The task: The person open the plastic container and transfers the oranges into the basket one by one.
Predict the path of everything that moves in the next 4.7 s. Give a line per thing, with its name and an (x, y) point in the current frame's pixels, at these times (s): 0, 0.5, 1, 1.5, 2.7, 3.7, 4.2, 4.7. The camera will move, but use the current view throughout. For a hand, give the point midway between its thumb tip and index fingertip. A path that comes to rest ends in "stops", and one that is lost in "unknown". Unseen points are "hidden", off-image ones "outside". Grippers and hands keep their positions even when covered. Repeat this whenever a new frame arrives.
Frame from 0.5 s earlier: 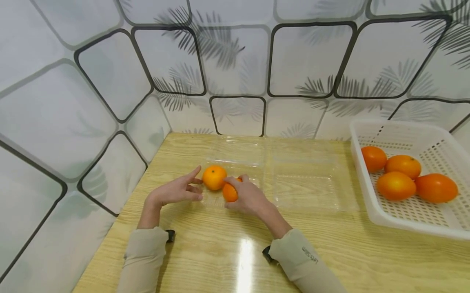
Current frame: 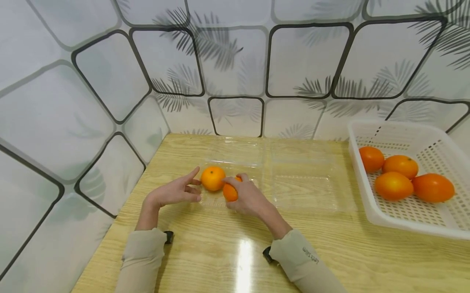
dark orange fruit: (231, 190) (233, 185) (243, 179) (247, 173) (278, 135) (352, 126) (376, 139) (377, 156)
right hand: (224, 192) (225, 186) (234, 180) (238, 172) (268, 134) (340, 124) (364, 136) (367, 151)

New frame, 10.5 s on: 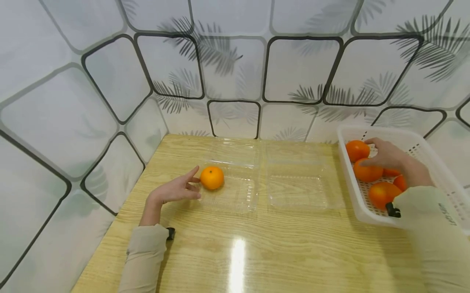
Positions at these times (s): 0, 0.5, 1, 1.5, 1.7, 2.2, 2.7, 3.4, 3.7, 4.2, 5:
right hand: (360, 155) (361, 148) (350, 142) (331, 139) (323, 142) (305, 151) (286, 160) (259, 177) (249, 180) (235, 183) (221, 183)

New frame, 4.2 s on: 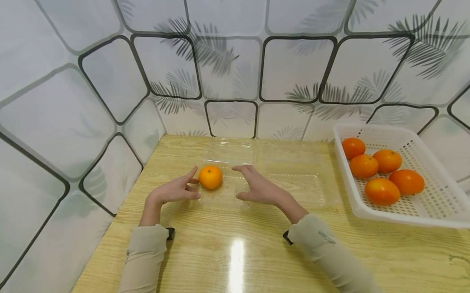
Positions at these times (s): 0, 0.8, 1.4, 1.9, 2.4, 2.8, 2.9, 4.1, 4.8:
light orange fruit: (211, 177) (211, 177) (211, 177) (211, 177) (209, 178) (208, 181) (208, 184) (215, 188) (221, 183)
right hand: (234, 181) (220, 182) (214, 183) (211, 184) (210, 179) (206, 182) (206, 184) (211, 187) (216, 182)

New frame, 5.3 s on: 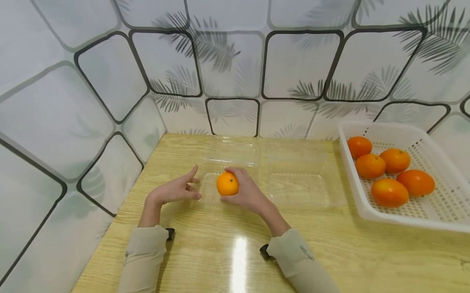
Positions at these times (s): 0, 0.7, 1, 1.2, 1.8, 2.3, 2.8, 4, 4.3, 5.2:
light orange fruit: (228, 184) (231, 186) (232, 185) (232, 185) (233, 183) (247, 175) (274, 166) (342, 144) (364, 138) hidden
right hand: (223, 184) (226, 185) (227, 184) (226, 185) (227, 183) (241, 174) (267, 163) (333, 139) (354, 133) unknown

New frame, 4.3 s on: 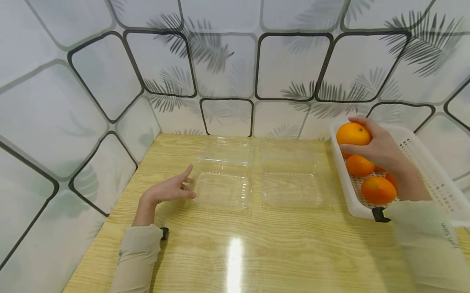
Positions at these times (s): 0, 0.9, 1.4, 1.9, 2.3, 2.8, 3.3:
light orange fruit: (353, 137) hidden hidden (357, 173) (356, 173) (355, 174) hidden

